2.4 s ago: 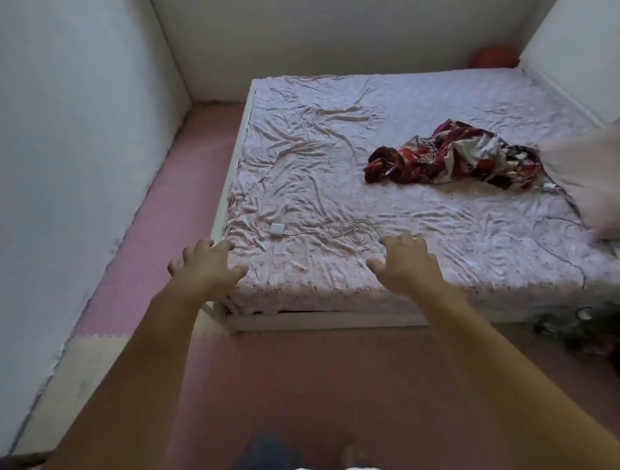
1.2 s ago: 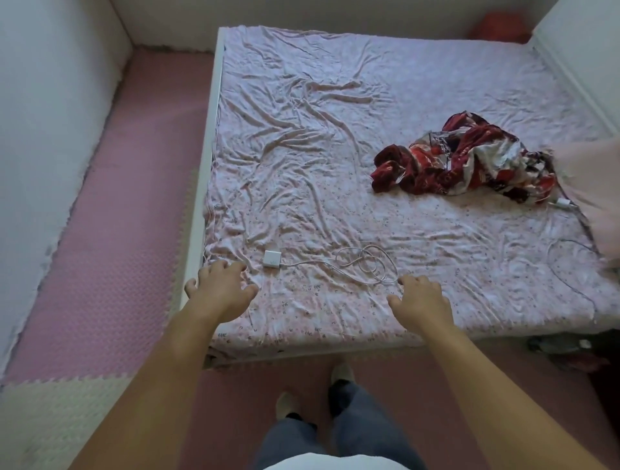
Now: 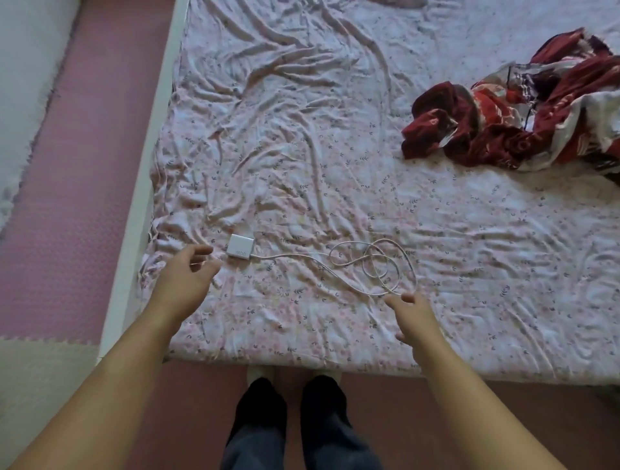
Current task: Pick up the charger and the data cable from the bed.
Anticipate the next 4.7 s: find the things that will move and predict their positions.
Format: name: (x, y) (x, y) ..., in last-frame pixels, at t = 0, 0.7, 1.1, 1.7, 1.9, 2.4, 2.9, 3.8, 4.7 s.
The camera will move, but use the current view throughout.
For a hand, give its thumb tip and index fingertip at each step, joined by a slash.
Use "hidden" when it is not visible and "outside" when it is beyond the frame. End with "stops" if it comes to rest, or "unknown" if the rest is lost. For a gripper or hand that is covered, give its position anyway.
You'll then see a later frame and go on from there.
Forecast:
white charger adapter: (240, 247) (240, 247) (240, 247) (240, 245) (240, 244) (240, 239) (248, 240) (249, 242) (261, 225)
white data cable: (360, 264) (360, 264) (360, 264) (362, 260) (365, 260) (365, 252) (361, 245) (355, 239) (451, 331)
left hand: (217, 257)/(214, 244) (238, 257)/(243, 261) (239, 251)/(245, 256) (243, 243)/(243, 251) (246, 241)/(245, 251) (248, 238)/(244, 241) (252, 240)/(254, 243) (254, 242)/(255, 244) (264, 229)/(272, 224)
right hand: (386, 297)/(395, 297) (363, 268)/(375, 284) (359, 257)/(381, 278) (376, 261)/(371, 272) (371, 265)/(368, 271) (369, 261)/(369, 260) (367, 258)/(365, 243) (363, 258)/(361, 240) (456, 357)/(476, 322)

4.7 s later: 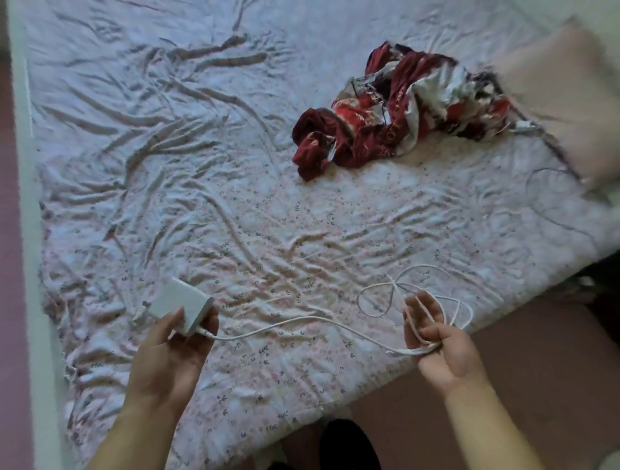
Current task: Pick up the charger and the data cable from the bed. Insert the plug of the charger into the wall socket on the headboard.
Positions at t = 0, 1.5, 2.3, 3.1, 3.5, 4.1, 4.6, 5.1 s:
white charger adapter: (179, 306) outside outside outside outside outside outside outside
white data cable: (402, 315) hidden hidden hidden hidden outside outside outside
left hand: (184, 309)/(192, 299) outside outside outside outside outside outside outside

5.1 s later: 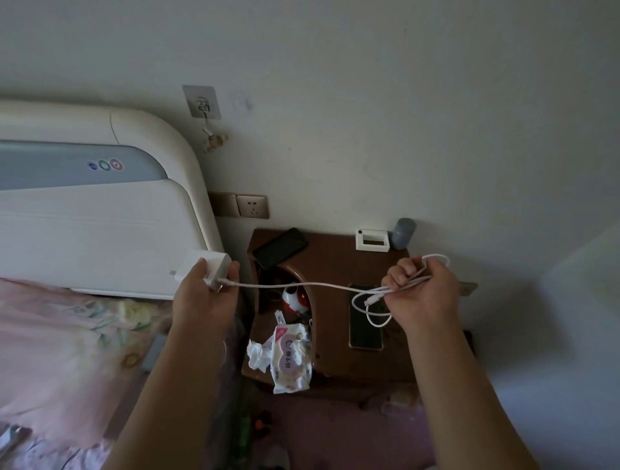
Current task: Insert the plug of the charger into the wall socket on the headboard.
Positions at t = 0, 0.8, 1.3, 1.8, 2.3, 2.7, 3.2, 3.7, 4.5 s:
white charger adapter: (203, 268) (215, 216) (223, 201) (244, 207) (250, 213) stops
white data cable: (378, 294) (332, 256) (322, 254) (320, 248) (323, 254) (320, 258) (315, 262) stops
left hand: (209, 259)/(209, 265) (226, 220)/(214, 224) (232, 208)/(220, 206) (251, 215)/(238, 210) (257, 222)/(244, 215) (257, 223)/(245, 216) (257, 220)/(244, 215) (250, 216)/(246, 215) (253, 215)/(248, 216)
right hand: (419, 258)/(417, 262) (360, 226)/(353, 226) (335, 229)/(327, 230) (330, 234)/(322, 235) (335, 245)/(324, 247) (331, 249)/(322, 250) (328, 251)/(317, 254) stops

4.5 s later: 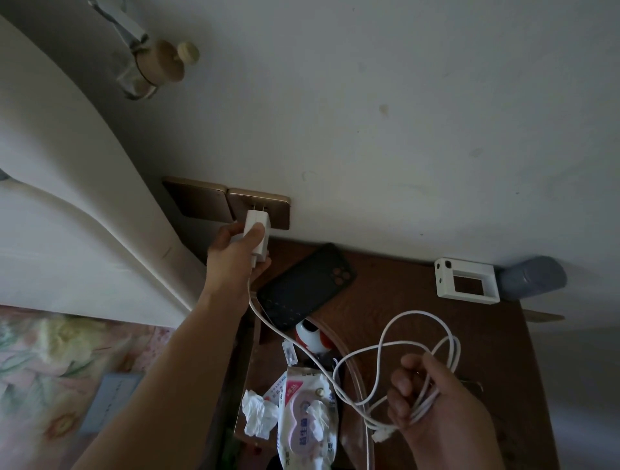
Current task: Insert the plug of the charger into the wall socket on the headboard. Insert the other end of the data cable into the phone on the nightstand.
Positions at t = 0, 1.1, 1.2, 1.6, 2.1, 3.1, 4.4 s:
white data cable: (387, 373) (397, 380) (402, 384) (424, 394) (482, 416) outside outside
left hand: (259, 229)/(249, 224) (262, 213)/(248, 218) (263, 214)/(249, 219) (251, 213)/(244, 222) (220, 334)/(233, 340) (287, 428)/(287, 425) (419, 444)/(434, 435)
right hand: (414, 350)/(399, 366) (426, 358)/(409, 373) (431, 361)/(414, 377) (455, 379)/(439, 395) (487, 406)/(475, 425) outside outside

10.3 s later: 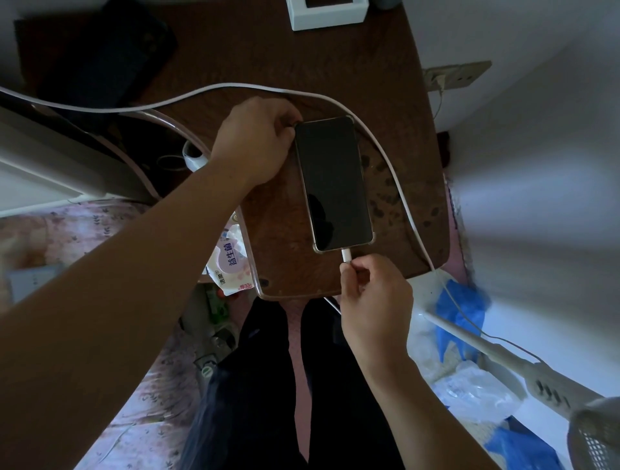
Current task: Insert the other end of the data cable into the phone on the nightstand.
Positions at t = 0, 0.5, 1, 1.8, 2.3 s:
left hand: (290, 121)/(300, 111) (289, 120)/(299, 113) (288, 122)/(300, 115) (279, 128)/(284, 109) (277, 139)/(282, 119)

